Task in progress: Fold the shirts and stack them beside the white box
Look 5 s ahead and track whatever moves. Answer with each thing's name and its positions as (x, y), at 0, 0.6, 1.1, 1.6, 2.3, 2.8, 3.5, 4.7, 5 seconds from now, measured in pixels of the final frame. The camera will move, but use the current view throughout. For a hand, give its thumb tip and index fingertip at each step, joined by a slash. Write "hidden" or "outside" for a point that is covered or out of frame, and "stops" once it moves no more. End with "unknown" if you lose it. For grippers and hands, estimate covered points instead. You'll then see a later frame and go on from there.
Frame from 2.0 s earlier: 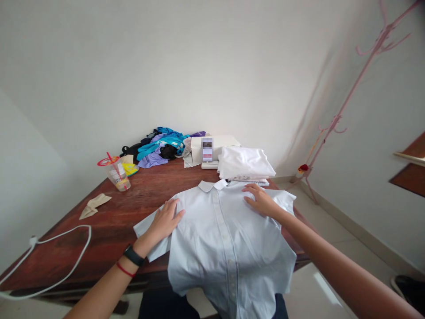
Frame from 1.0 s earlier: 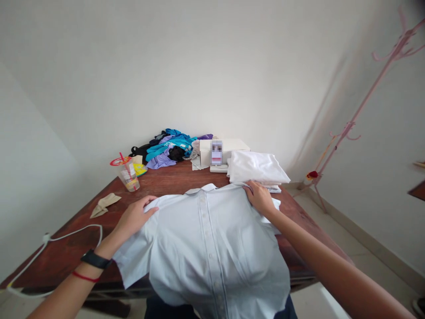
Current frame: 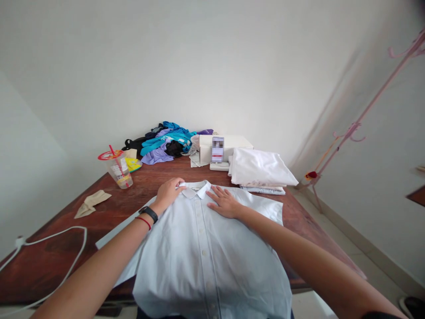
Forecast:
pale blue short-sleeved button-up shirt: (203, 244) (202, 239) (202, 240) (204, 245) (205, 246) (205, 246) (201, 246) (193, 248) (186, 248)
left hand: (185, 186)/(184, 184) (217, 210)/(213, 192) (216, 211)/(214, 198) (218, 241)/(226, 214) (215, 228)/(217, 220) (217, 227)/(222, 216) (208, 196)/(209, 187) (199, 190)/(197, 183) (196, 189)/(196, 175)
right hand: (207, 204)/(207, 192) (210, 194)/(208, 186) (271, 200)/(274, 196) (268, 192)/(271, 198) (207, 196)/(213, 201) unknown

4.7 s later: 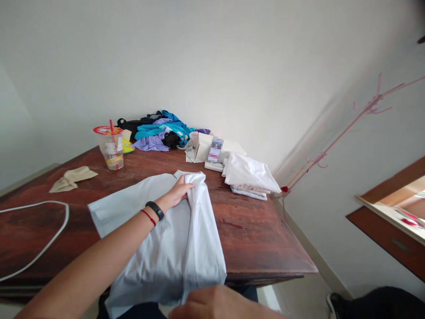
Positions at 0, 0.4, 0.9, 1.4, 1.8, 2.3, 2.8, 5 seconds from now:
pale blue short-sleeved button-up shirt: (179, 239) (174, 238) (177, 232) (175, 231) (173, 226) (170, 215) (169, 218) (177, 232)
left hand: (196, 184)/(194, 176) (194, 182)/(196, 169) (197, 176)/(201, 168) (205, 194)/(207, 184) (197, 191)/(195, 177) (189, 177)/(188, 168) (189, 177)/(187, 169) (146, 268)/(143, 266)

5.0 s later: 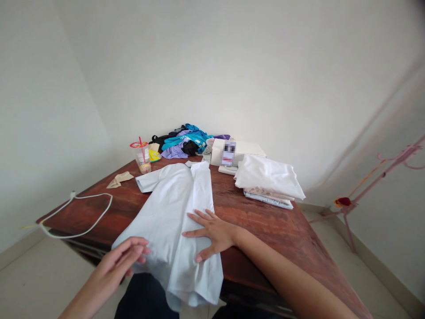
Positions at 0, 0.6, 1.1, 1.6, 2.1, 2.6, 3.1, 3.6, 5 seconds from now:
pale blue short-sleeved button-up shirt: (176, 226) (176, 226) (177, 219) (179, 215) (183, 217) (182, 215) (179, 219) (186, 221) (186, 212)
left hand: (143, 246)/(146, 247) (147, 192)/(135, 188) (155, 170)/(154, 169) (170, 169)/(167, 167) (193, 177)/(189, 178) (160, 189)/(156, 186) (127, 245)/(129, 232) (174, 261)/(192, 240) unknown
right hand: (200, 268)/(183, 235) (198, 243)/(189, 224) (198, 239)/(190, 223) (199, 239)/(191, 223) (199, 239)/(191, 222) (199, 238)/(191, 221) (199, 238)/(190, 222) (198, 240)/(190, 222) (183, 264)/(177, 260)

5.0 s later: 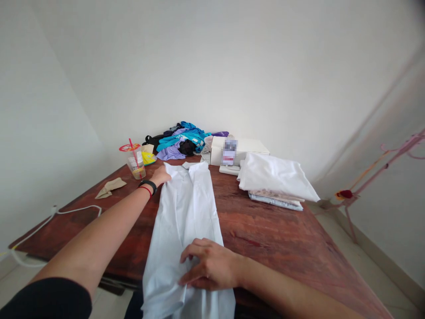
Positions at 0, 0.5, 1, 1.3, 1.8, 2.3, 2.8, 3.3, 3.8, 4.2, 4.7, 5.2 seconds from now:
right hand: (187, 292)/(179, 285) (186, 297)/(180, 292) (182, 318)/(174, 315) (180, 312)/(175, 302) (192, 257)/(186, 254) (192, 259)/(182, 237) (191, 261)/(183, 242) (191, 263)/(181, 242) (189, 264)/(181, 241) (187, 277)/(179, 242) unknown

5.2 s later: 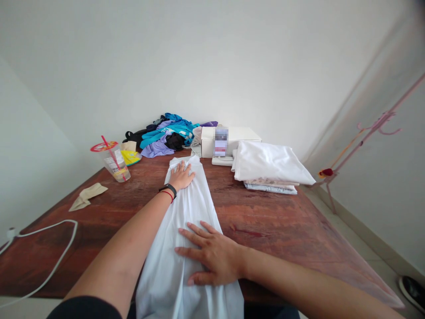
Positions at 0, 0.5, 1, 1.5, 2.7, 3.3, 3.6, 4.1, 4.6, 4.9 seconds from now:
pale blue short-sleeved button-up shirt: (187, 219) (187, 219) (187, 219) (187, 219) (191, 225) (189, 221) (188, 222) (184, 229) (184, 224) (184, 224)
left hand: (194, 172)/(190, 164) (193, 172)/(190, 164) (161, 249)/(177, 227) (126, 314)/(155, 289) unknown

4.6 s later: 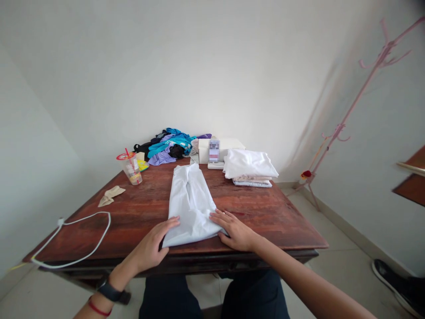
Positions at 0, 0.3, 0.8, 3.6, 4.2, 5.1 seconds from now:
pale blue short-sleeved button-up shirt: (191, 206) (191, 205) (190, 218) (193, 203) stops
left hand: (164, 245)/(180, 224) (171, 238)/(180, 230) (164, 240)/(170, 241) (179, 192)/(173, 184) (206, 198)/(205, 185) (202, 218)/(201, 204)
right hand: (222, 236)/(209, 219) (222, 236)/(211, 226) (228, 230)/(220, 232) unknown

